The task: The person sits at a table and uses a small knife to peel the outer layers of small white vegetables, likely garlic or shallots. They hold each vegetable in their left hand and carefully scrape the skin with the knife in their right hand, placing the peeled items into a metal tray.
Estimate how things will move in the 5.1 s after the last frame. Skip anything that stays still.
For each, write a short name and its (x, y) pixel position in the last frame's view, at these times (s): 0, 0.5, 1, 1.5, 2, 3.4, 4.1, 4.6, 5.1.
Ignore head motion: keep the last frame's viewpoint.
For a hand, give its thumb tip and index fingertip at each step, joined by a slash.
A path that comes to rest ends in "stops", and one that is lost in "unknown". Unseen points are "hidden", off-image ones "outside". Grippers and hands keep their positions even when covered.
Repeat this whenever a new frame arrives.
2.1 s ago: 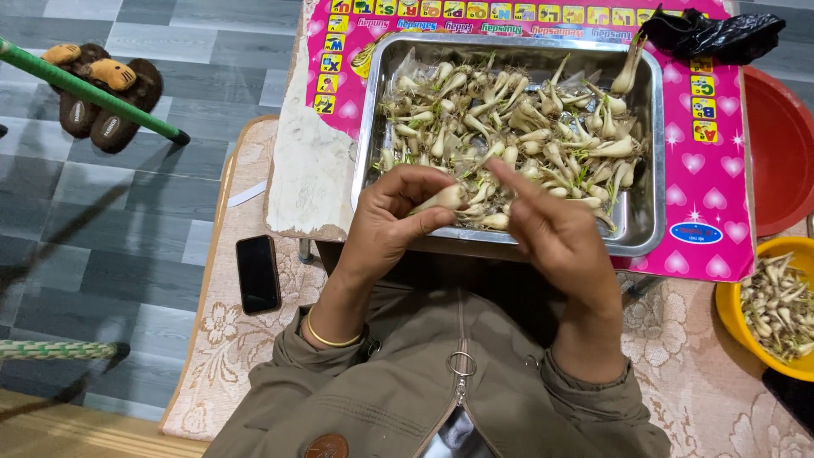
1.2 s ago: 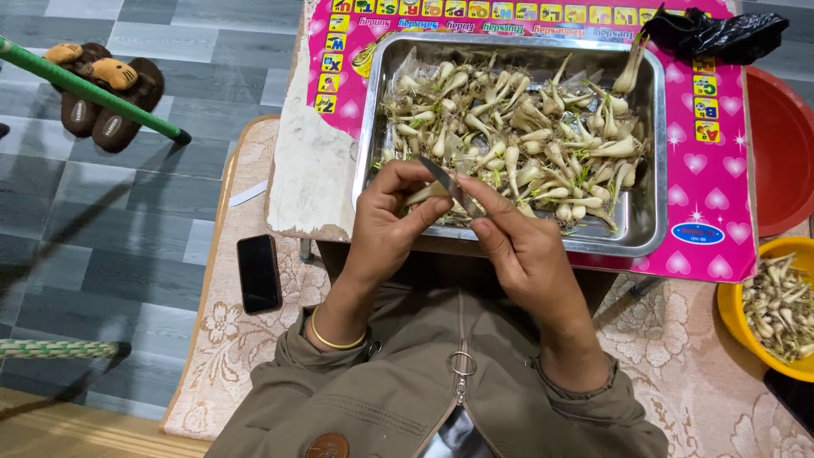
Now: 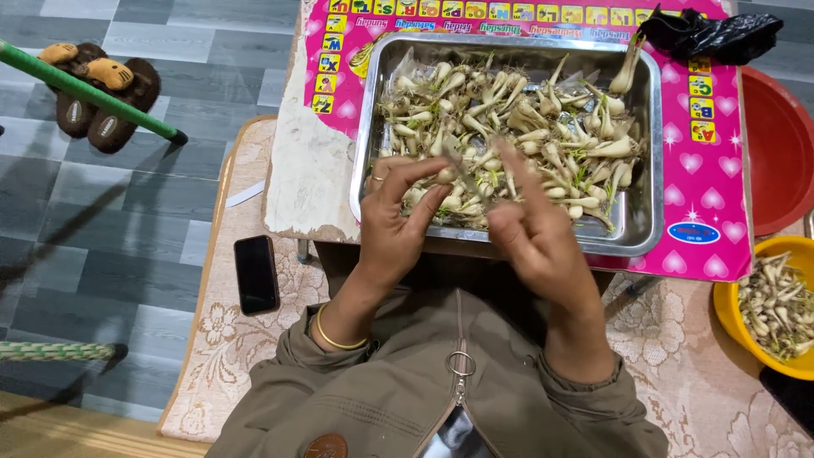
small knife with yellow handle: (483, 195) (486, 195) (492, 189) (538, 201) (491, 206) (478, 201) (465, 188) (540, 165) (473, 202)
small white shallot bulb: (445, 173) (423, 174) (443, 178) (451, 174) (459, 170) (455, 171) (437, 167) (445, 164) (445, 174)
left hand: (445, 187)/(443, 163) (429, 188)/(424, 181) (454, 181)/(447, 167) (455, 183)/(450, 159) (465, 178)/(465, 150) (460, 180)/(454, 158) (446, 184)/(437, 173) (453, 172)/(438, 148) (448, 185)/(403, 156)
right hand: (494, 213)/(499, 147) (490, 215)/(481, 163) (497, 213)/(495, 168) (532, 177)/(511, 162) (494, 219)/(478, 163) (485, 216)/(471, 168) (474, 210)/(467, 170) (536, 179)/(541, 122) (483, 214)/(469, 162)

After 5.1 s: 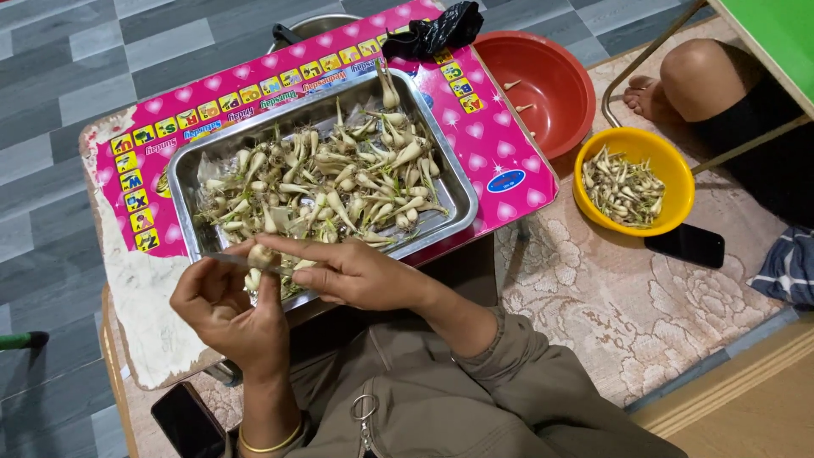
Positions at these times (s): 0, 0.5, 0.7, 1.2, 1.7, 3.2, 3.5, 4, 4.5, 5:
small knife with yellow handle: (286, 271) (302, 266) (306, 264) (300, 264) (346, 237) (309, 269) (303, 265) (299, 258) (303, 210) (278, 263)
left hand: (272, 263)/(207, 265) (275, 268)/(209, 267) (278, 267)/(212, 267) (274, 265)/(211, 264) (256, 250)/(245, 234) (259, 256)/(246, 242) (261, 263)/(244, 253) (265, 259)/(245, 255) (258, 250)/(245, 242) (265, 259)/(245, 241)
right hand: (300, 277)/(264, 241) (308, 265)/(267, 247) (314, 260)/(272, 247) (307, 268)/(266, 253) (330, 204)/(318, 224) (310, 263)/(272, 229) (309, 260)/(269, 237) (301, 256)/(261, 235) (308, 241)/(293, 236) (292, 272)/(256, 243)

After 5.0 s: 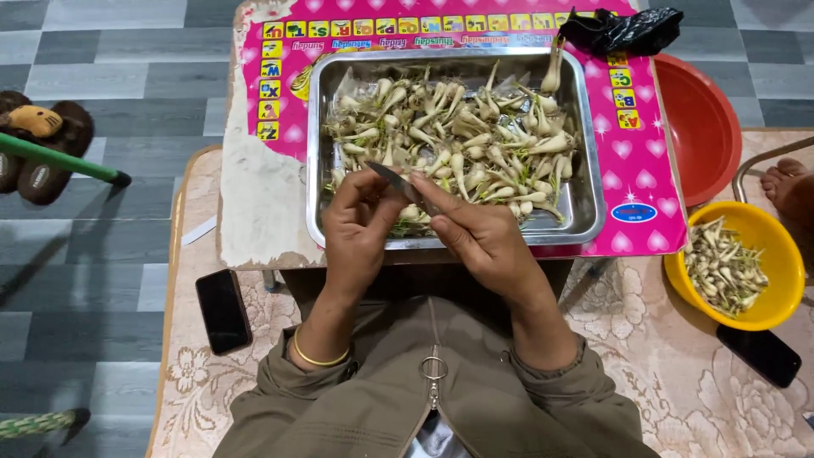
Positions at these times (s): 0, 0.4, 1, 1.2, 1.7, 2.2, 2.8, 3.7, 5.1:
small knife with yellow handle: (424, 204) (461, 181) (426, 209) (423, 205) (440, 201) (439, 203) (443, 223) (434, 214) (428, 213)
left hand: (402, 193)/(393, 169) (411, 196)/(402, 167) (410, 200)/(409, 173) (410, 199)/(408, 171) (394, 193)/(398, 173) (410, 202)/(412, 167) (395, 201)/(397, 170) stops
right hand: (433, 217)/(412, 175) (471, 201)/(458, 152) (434, 223)/(414, 186) (434, 218)/(416, 183) (440, 209)/(424, 165) (453, 215)/(427, 184) (452, 216)/(415, 182) (435, 211)/(403, 167) (434, 214)/(403, 167)

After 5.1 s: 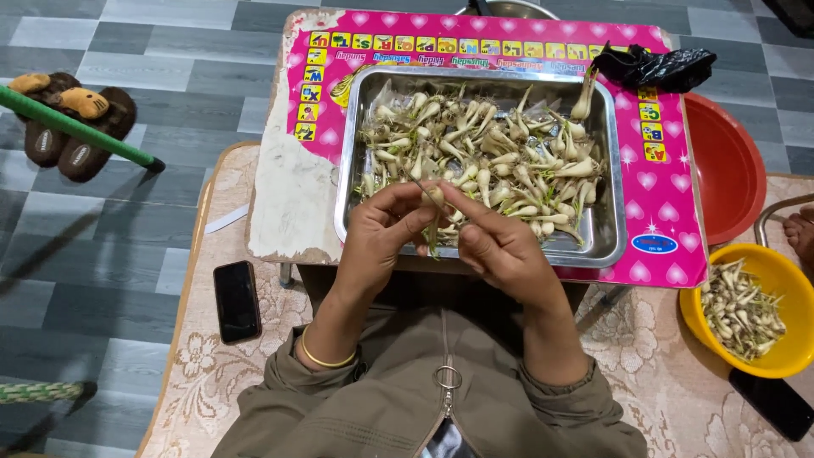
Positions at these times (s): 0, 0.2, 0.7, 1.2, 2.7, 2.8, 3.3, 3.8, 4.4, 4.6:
small knife with yellow handle: (458, 224) (467, 219) (462, 225) (458, 229) (456, 238) (455, 241) (460, 244) (464, 239) (453, 236) (452, 236)
small white shallot bulb: (432, 198) (432, 199) (428, 197) (425, 195) (429, 212) (428, 213) (427, 216) (421, 201) (427, 203) (430, 204)
left hand: (434, 210)/(436, 183) (430, 207)/(436, 179) (428, 207)/(432, 176) (425, 204)/(426, 181) (440, 231)/(426, 200) (441, 234)/(425, 202) (439, 236)/(425, 213) (432, 219)/(427, 178) stops
right hand: (464, 225)/(438, 178) (484, 222)/(457, 191) (468, 232)/(441, 189) (460, 238)/(438, 193) (472, 243)/(437, 199) (468, 242)/(431, 196) (477, 244)/(442, 212) (475, 258)/(455, 212) (460, 248)/(439, 203) (459, 247)/(438, 204)

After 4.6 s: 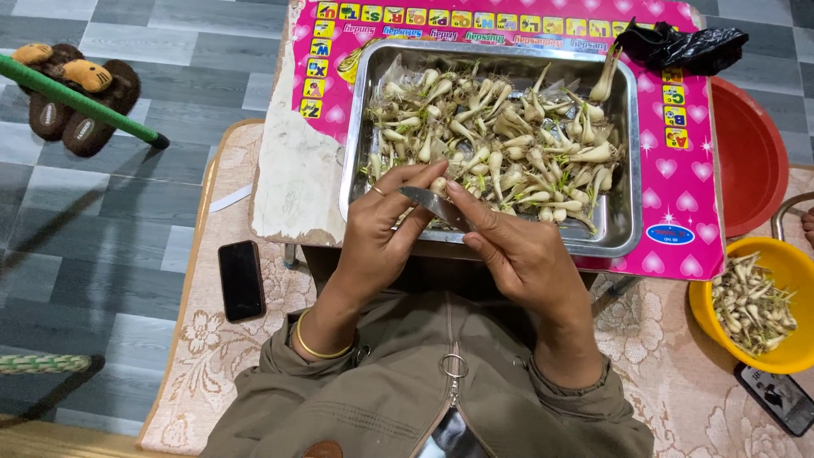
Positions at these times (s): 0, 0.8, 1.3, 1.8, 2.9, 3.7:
small knife with yellow handle: (462, 221) (485, 185) (459, 210) (454, 206) (483, 189) (459, 221)
small white shallot bulb: (439, 187) (434, 174) (436, 181) (435, 184) (415, 165) (431, 187)
left hand: (435, 203)/(440, 162) (435, 183)/(440, 153) (443, 197)/(440, 159) (442, 199)/(441, 168) (408, 166)/(417, 144) (425, 202)/(434, 175)
right hand: (468, 233)/(447, 188) (487, 196)/(471, 160) (465, 225)/(448, 179) (461, 219)/(440, 178) (485, 199)/(468, 157) (466, 238)/(454, 191)

